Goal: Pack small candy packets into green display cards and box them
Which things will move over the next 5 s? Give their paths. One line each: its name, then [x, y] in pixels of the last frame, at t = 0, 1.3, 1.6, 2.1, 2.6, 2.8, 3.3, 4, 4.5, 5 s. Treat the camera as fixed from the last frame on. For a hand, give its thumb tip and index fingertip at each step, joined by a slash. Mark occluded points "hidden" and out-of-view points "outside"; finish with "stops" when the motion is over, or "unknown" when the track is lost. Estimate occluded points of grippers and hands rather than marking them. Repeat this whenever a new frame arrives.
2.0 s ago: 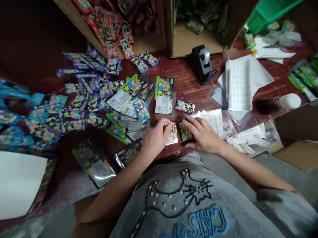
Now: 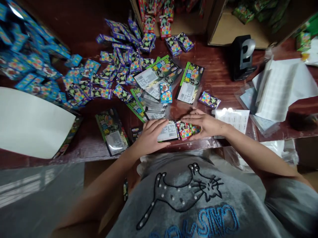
green candy packet: [196, 128] [188, 125] [181, 104] hidden hidden hidden hidden hidden hidden hidden
green display card in clear sleeve: [157, 132] [170, 127] [176, 117] [175, 115] [177, 116] [175, 116] [176, 115] [226, 131] [237, 125] [219, 125]
left hand: [170, 142]/[171, 121] [179, 138]/[180, 117] [178, 118]/[165, 100] [169, 112]/[163, 100] [160, 109]/[157, 105] [165, 110]/[164, 111] [167, 114]/[164, 113] [223, 127]/[223, 126] [222, 125]/[223, 123] [200, 121]/[197, 113]
right hand: [189, 141]/[179, 122] [189, 136]/[180, 115] [187, 114]/[186, 102] [185, 111]/[188, 105] [179, 111]/[176, 104] [179, 113]/[177, 112] [179, 109]/[179, 113] [232, 109]/[228, 111] [254, 110]/[250, 109] [203, 117]/[209, 102]

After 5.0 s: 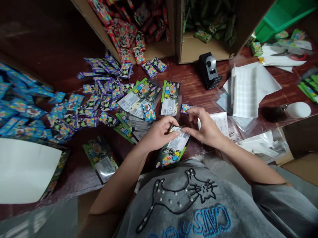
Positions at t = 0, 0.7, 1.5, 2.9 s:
green display card in clear sleeve: [173, 148] [119, 133] [157, 152] [157, 158]
left hand: [181, 134]/[177, 127] [95, 147]/[78, 136] [147, 143]/[146, 137] [147, 146]/[149, 144]
right hand: [183, 130]/[185, 116] [146, 128]/[154, 103] [157, 138]/[160, 112] [154, 149]/[157, 146]

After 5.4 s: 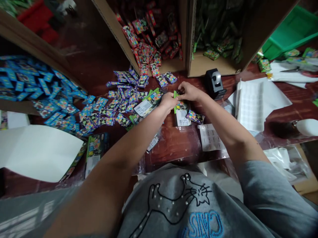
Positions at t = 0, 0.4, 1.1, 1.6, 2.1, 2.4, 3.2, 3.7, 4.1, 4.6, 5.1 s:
green display card in clear sleeve: [182, 109] [140, 118] [133, 160] [140, 146] [139, 149] [137, 146] [137, 146] [137, 146] [137, 146] [137, 146] [139, 144]
blue candy packet: [157, 117] [157, 117] [157, 117] [157, 117] [157, 117] [160, 118] [170, 133] [166, 131] stops
purple candy packet: [195, 117] [195, 117] [195, 117] [195, 117] [192, 116] [176, 117] [178, 131] [176, 128] stops
red candy packet: [155, 69] [155, 69] [155, 69] [155, 69] [155, 69] [155, 69] [155, 69] [154, 58] [163, 72] [187, 116] [182, 119]
green candy packet: hidden hidden hidden hidden hidden hidden hidden [220, 48] [210, 52] [199, 111] [192, 116]
left hand: [180, 101]/[178, 97] [139, 106]/[139, 100] [134, 167]/[137, 152] [132, 150]/[136, 143] [150, 156]/[142, 132] [162, 124]/[158, 103] [174, 140]/[166, 117] [155, 77]/[158, 63] [168, 80]/[164, 68] [190, 129]/[187, 116] [140, 153]/[155, 146]
right hand: [175, 99]/[178, 90] [145, 106]/[146, 96] [128, 159]/[131, 160] [139, 143]/[145, 142] [192, 123]/[189, 104] [173, 109]/[184, 110] [180, 136]/[166, 121] [217, 60]/[224, 48] [208, 53]/[212, 55] [197, 106]/[193, 104] [190, 123]/[185, 102]

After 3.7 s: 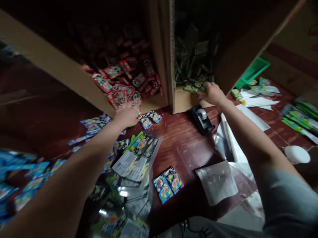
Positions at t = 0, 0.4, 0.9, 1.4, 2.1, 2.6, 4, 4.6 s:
green display card in clear sleeve: [119, 223] [119, 223] [119, 223] [128, 220] outside outside outside outside
blue candy packet: [163, 188] [163, 188] [163, 188] [163, 188] [160, 202] [158, 234] hidden hidden
purple candy packet: [173, 180] [173, 180] [173, 180] [173, 180] [172, 202] [170, 222] hidden hidden
red candy packet: [136, 101] [148, 116] [185, 163] [179, 169] [179, 169] [179, 169] [179, 169] [164, 195]
green candy packet: [201, 87] [192, 89] [197, 156] [189, 158] [191, 155] [191, 155] [191, 155] [176, 184]
left hand: [139, 119]/[141, 104] [156, 124]/[149, 112] [191, 179]/[184, 163] outside/[151, 220] outside/[130, 230] outside/[140, 228] outside/[134, 223] outside/[137, 219]
right hand: [201, 97]/[204, 86] [191, 91]/[194, 90] [194, 152]/[188, 147] [189, 169]/[179, 145] [162, 220]/[150, 197] outside/[145, 221] [174, 226]/[158, 180] [172, 206]/[157, 183]

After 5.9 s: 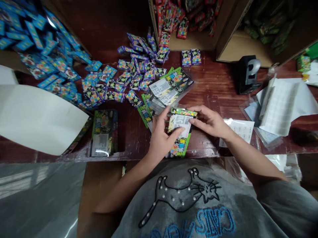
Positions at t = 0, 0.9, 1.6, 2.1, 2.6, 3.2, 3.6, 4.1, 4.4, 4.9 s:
green display card in clear sleeve: [179, 134] [182, 136] [185, 140] [204, 145] [207, 144] [201, 139] [193, 141] [162, 113] [176, 134] [175, 141]
blue candy packet: hidden hidden hidden hidden hidden hidden hidden [196, 116] [181, 112] hidden
sheet of small white labels: [238, 132] [238, 132] [238, 132] [238, 132] [238, 130] [228, 111] stops
left hand: [181, 129]/[168, 107] [173, 116]/[171, 108] [187, 124]/[184, 121] [214, 128]/[211, 126] [222, 129]/[221, 128] [202, 124]/[200, 121] [194, 124]/[192, 121] [139, 115]/[121, 101] [167, 141]/[161, 138] [170, 141]/[160, 121]
right hand: [191, 123]/[186, 110] [194, 121]/[191, 114] [198, 124]/[196, 125] [233, 121]/[227, 111] [228, 116]/[227, 118] [216, 123]/[209, 107] [200, 123]/[197, 108] [192, 122]/[205, 95] [183, 122]/[198, 91] [184, 129]/[196, 107]

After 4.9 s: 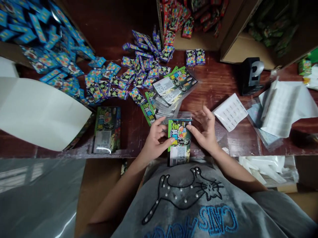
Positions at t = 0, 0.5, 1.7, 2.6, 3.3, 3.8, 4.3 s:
green display card in clear sleeve: [179, 139] [178, 144] [174, 146] [160, 144] [88, 135] hidden hidden
left hand: [173, 139]/[164, 119] [168, 128]/[169, 127] [169, 129]/[169, 128] [158, 138]/[152, 122] [158, 107]/[155, 95] [173, 84]/[169, 63] unknown
right hand: [188, 128]/[201, 106] [185, 129]/[202, 102] [187, 132]/[180, 109] [162, 126]/[159, 121] [161, 104]/[175, 85] [188, 127]/[189, 115] [201, 139]/[203, 125]

